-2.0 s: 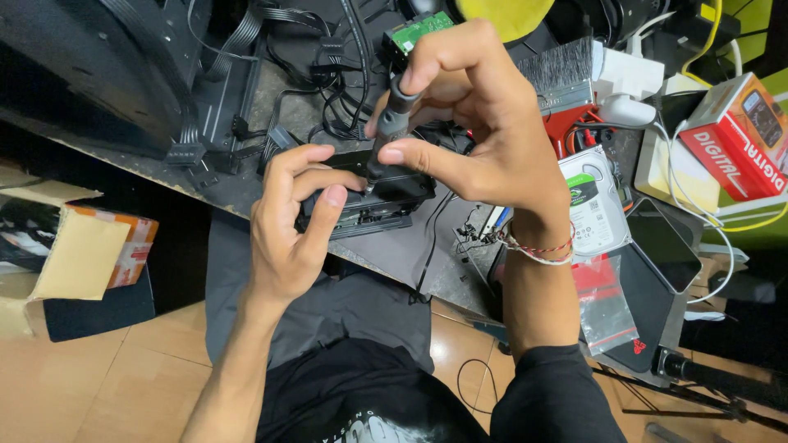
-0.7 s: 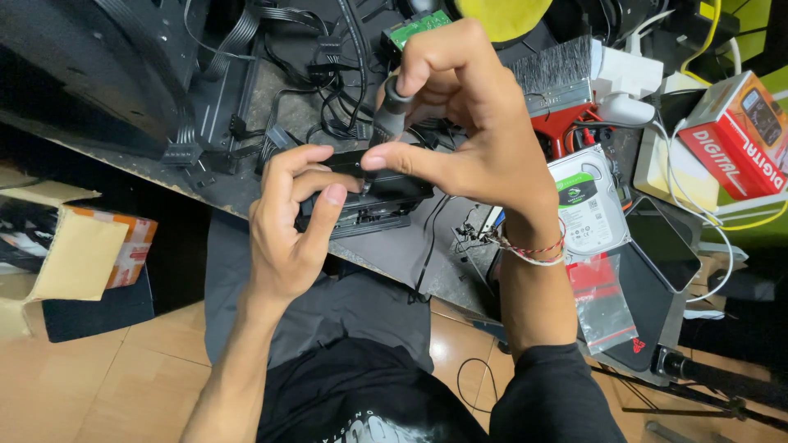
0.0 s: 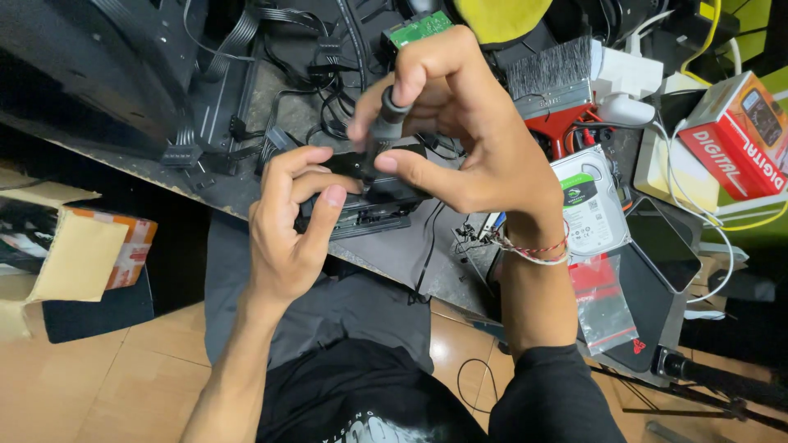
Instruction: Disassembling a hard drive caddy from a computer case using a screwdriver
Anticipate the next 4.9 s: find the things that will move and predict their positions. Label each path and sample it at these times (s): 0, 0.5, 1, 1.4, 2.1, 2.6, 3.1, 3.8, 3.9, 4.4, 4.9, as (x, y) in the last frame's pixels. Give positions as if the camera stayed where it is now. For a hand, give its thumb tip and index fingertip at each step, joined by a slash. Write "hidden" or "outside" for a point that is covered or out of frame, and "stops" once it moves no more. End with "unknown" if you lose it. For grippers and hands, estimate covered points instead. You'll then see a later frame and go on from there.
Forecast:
gray precision screwdriver: (384, 133) (387, 132) (383, 125) (377, 125) (388, 114) (412, 110) (498, 124) (605, 190) (609, 197) (578, 269) (571, 266)
left hand: (335, 189)/(324, 158) (336, 188)/(325, 157) (337, 187)/(326, 156) (335, 186)/(327, 153) (343, 186)/(325, 153) (357, 187)/(336, 148) (431, 190)/(429, 183) (476, 241)/(488, 231) (479, 237)/(485, 227) (484, 240)/(490, 233) (496, 201)/(507, 197)
right hand: (376, 159)/(412, 105) (375, 158)/(420, 96) (355, 170)/(413, 84) (369, 152)/(402, 89) (366, 144)/(427, 67) (386, 140)/(454, 65) (461, 166)/(535, 81) (576, 200)/(652, 174) (583, 203)/(664, 186) (566, 265)/(625, 286) (560, 263)/(610, 295)

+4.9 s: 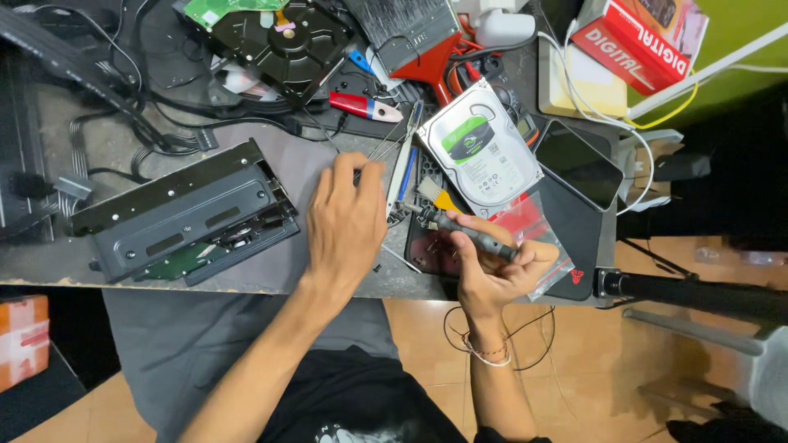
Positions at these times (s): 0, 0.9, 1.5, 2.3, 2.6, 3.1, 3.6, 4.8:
gray precision screwdriver: (465, 234) (167, 135) (184, 100) (139, 113) (70, 128) (31, 170) (6, 160) (40, 152)
metal tweezers: (369, 160) (180, 273) (129, 255) (122, 257) stops
left hand: (372, 180)/(381, 174) (95, 333)/(105, 298) (44, 293)/(61, 263) (21, 294)/(45, 276) (19, 296)/(51, 279) (27, 299)/(51, 281) (42, 293)/(59, 276) (26, 296)/(47, 278)
right hand: (453, 234)/(511, 255) (160, 123)/(179, 39) (160, 71)/(191, 1) (117, 91)/(139, 6) (65, 133)/(59, 44) (68, 216)/(3, 108) (46, 169)/outside (62, 185)/(17, 81)

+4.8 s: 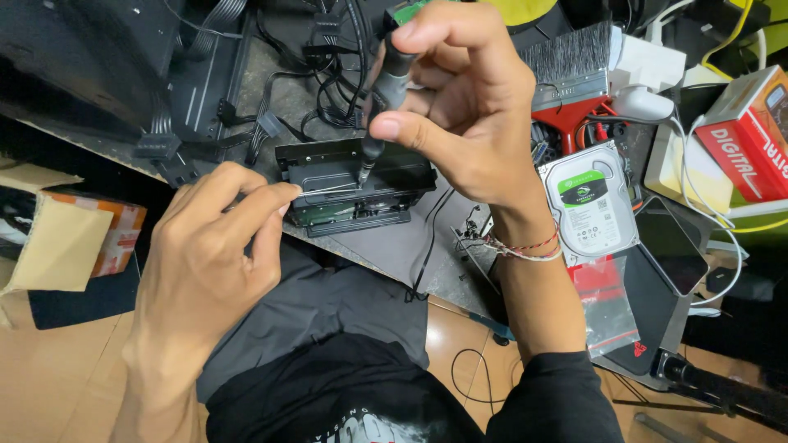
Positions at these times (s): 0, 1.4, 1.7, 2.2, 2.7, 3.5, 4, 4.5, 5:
left hand: (265, 197)/(290, 189) (265, 196)/(298, 187) (267, 189)/(296, 186) (276, 198)/(292, 187) stops
right hand: (376, 124)/(415, 46) (392, 123)/(413, 53) (395, 121)/(415, 58) (393, 122)/(416, 58) (396, 123)/(416, 60) (396, 124)/(416, 60) (376, 149)/(409, 50) (384, 116)/(412, 41) (388, 114)/(424, 26)

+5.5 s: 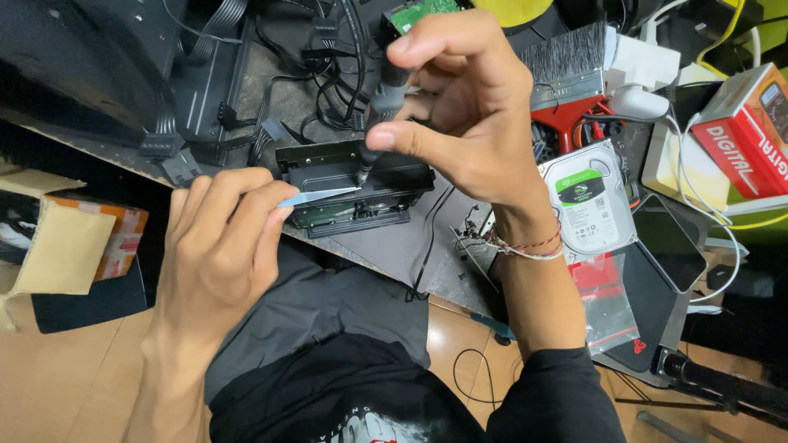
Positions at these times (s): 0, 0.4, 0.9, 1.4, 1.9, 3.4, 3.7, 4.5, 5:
gray precision screwdriver: (385, 105) (385, 116) (381, 94) (386, 117) (383, 93) (440, 62) (554, 80) (600, 232) (592, 213)
metal tweezers: (295, 199) (299, 198) (301, 193) (304, 193) (305, 191) (323, 182) (394, 181) (521, 195) (525, 176)
left hand: (279, 202)/(289, 194) (277, 201)/(291, 194) (279, 196)/(289, 188) (284, 195)/(294, 187) (285, 194)/(296, 187) (292, 188)/(304, 174) (345, 195)/(361, 175) (467, 223)/(483, 211) (494, 213)/(513, 205)
right hand: (372, 138)/(413, 60) (374, 160)/(408, 69) (379, 118)/(402, 41) (390, 150)/(406, 73) (389, 111)/(405, 40) (449, 57)/outside (559, 61)/(639, 5) (600, 232)/(633, 220) (594, 221)/(627, 214)

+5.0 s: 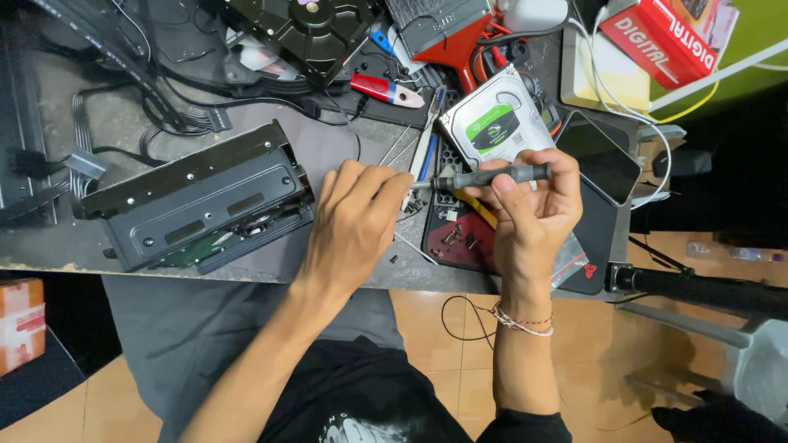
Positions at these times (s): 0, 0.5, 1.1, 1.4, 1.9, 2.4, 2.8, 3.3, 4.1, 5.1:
gray precision screwdriver: (483, 177) (463, 136) (362, 137) (350, 152) (343, 154) stops
small black screw: hidden hidden hidden hidden hidden hidden (432, 210) (437, 221) (442, 221) (416, 225)
left hand: (396, 191)/(411, 179) (392, 190)/(397, 179) (381, 200)/(392, 196) (346, 200)/(380, 189) (364, 213)/(389, 208) (375, 214)/(383, 183) (383, 210)/(389, 179) (398, 180)/(391, 182) (407, 175)/(412, 173) (407, 218)/(407, 220)
right hand: (503, 173)/(537, 155) (472, 139)/(514, 132) (381, 151)/(399, 136) (369, 138)/(380, 126) (420, 212)/(419, 209) (413, 195)/(409, 192) (435, 214)/(442, 197) (439, 225)/(465, 200) (439, 223)/(468, 230) (416, 228)/(450, 227)

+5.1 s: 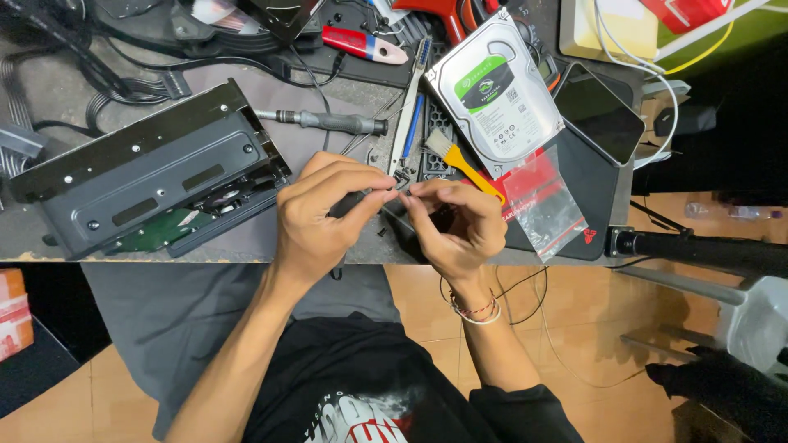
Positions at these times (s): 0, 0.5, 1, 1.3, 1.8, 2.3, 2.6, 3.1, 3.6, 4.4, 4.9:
small black screw: hidden hidden hidden hidden hidden hidden hidden (421, 182) (415, 176) (407, 182) (406, 190)
left hand: (390, 184)/(390, 186) (391, 187)/(393, 183) (389, 186)/(392, 179) (376, 170)/(382, 161) (384, 164)/(395, 155) (400, 172)/(397, 178) (407, 179)/(409, 181) (415, 180)/(416, 179) (405, 174)/(414, 170) (405, 181)/(402, 165) (402, 188)/(395, 178)
right hand: (402, 195)/(439, 193) (399, 198)/(437, 191) (397, 197)/(438, 188) (480, 187)/(505, 179) (484, 194)/(490, 196) (446, 190)/(444, 185) (439, 193)/(440, 185) (434, 189)/(433, 177) (428, 170)/(425, 154) (438, 181)/(436, 172) (422, 191)/(416, 181)

